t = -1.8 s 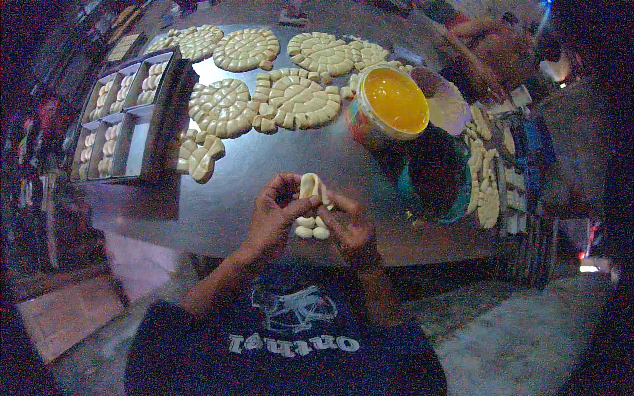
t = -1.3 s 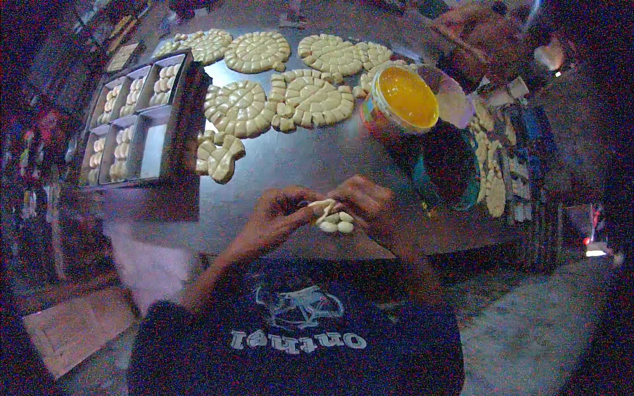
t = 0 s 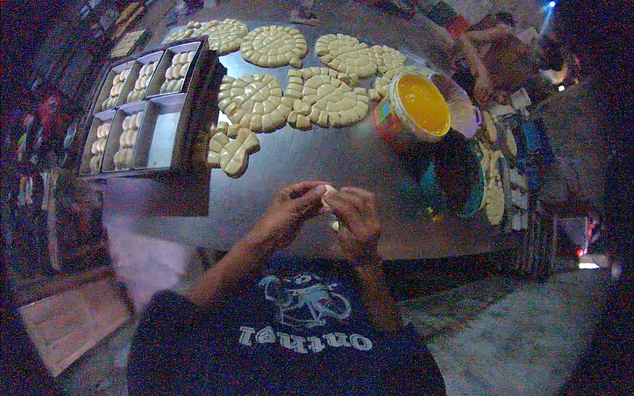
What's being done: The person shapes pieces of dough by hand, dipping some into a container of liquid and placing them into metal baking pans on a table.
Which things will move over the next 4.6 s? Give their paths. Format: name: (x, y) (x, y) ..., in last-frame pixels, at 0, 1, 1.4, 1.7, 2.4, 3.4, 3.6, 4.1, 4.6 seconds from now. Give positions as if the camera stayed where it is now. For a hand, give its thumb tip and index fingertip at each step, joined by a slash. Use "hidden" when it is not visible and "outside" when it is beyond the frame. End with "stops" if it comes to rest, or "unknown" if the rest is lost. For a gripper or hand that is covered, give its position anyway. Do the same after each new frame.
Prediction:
small pale dough piece: (328, 196) (369, 204) (352, 212) (351, 206) (364, 195) stops
small pale dough piece: hidden hidden hidden hidden (232, 185) (375, 234) (416, 204) (418, 120) (420, 125)
left hand: (320, 188)/(328, 188) (368, 206)/(366, 176) (252, 192)/(247, 186) (211, 174)/(202, 174) (228, 188)/(226, 187) (395, 230)/(395, 213) (411, 202)/(408, 199) (332, 199)/(330, 196) (350, 195)/(346, 194)
right hand: (332, 211)/(331, 194) (371, 205)/(367, 198) (355, 213)/(353, 209) (361, 209)/(362, 204) (305, 210)/(305, 201) (375, 238)/(374, 228) (417, 210)/(415, 199) (422, 128)/(418, 121) (427, 130)/(420, 125)

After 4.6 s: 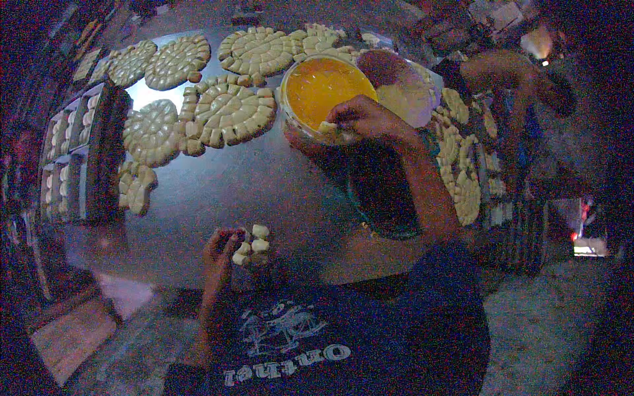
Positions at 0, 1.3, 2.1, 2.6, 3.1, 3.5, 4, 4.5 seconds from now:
small pale dough piece: (329, 128) (212, 259) (185, 236) (194, 233) (210, 246) (232, 255) (259, 264) (275, 255)
left hand: (237, 235)/(239, 231) (198, 260)/(203, 252) (181, 243)/(185, 226) (186, 226)/(197, 219) (201, 239)/(209, 234) (225, 252)/(227, 247) (251, 262)/(251, 252) (263, 262)/(254, 229)
right hand: (340, 133)/(329, 127) (223, 260)/(218, 246) (188, 243)/(192, 229) (199, 247)/(196, 234) (213, 253)/(207, 245) (232, 257)/(233, 250) (262, 264)/(263, 258) (284, 261)/(284, 249)

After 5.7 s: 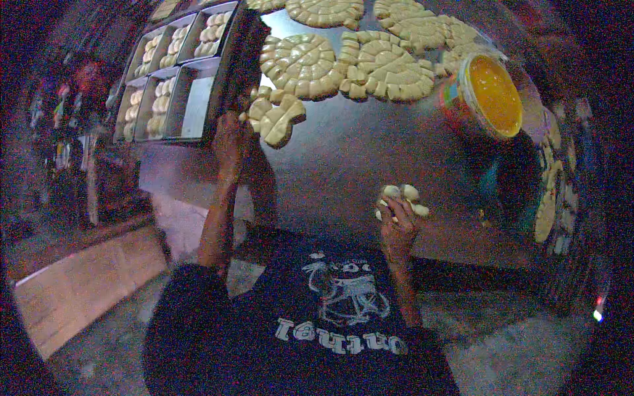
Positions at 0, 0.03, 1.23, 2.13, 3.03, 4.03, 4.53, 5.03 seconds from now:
small pale dough piece: (243, 118) (243, 119) (472, 201) (478, 95) (402, 174) (399, 176) (408, 176) (420, 190)
left hand: (245, 124)/(237, 113) (245, 127)/(238, 117) (485, 211)/(477, 197) (382, 165)/(382, 164) (400, 170)/(398, 161) (390, 174)/(390, 168) (409, 175)/(407, 167) (415, 192)/(413, 186)
right hand: (382, 205)/(386, 197) (379, 205)/(382, 197) (456, 191)/(452, 179) (479, 97)/(471, 88) (406, 197)/(409, 183) (395, 191)/(401, 178) (411, 189)/(417, 179) (422, 191)/(425, 181)

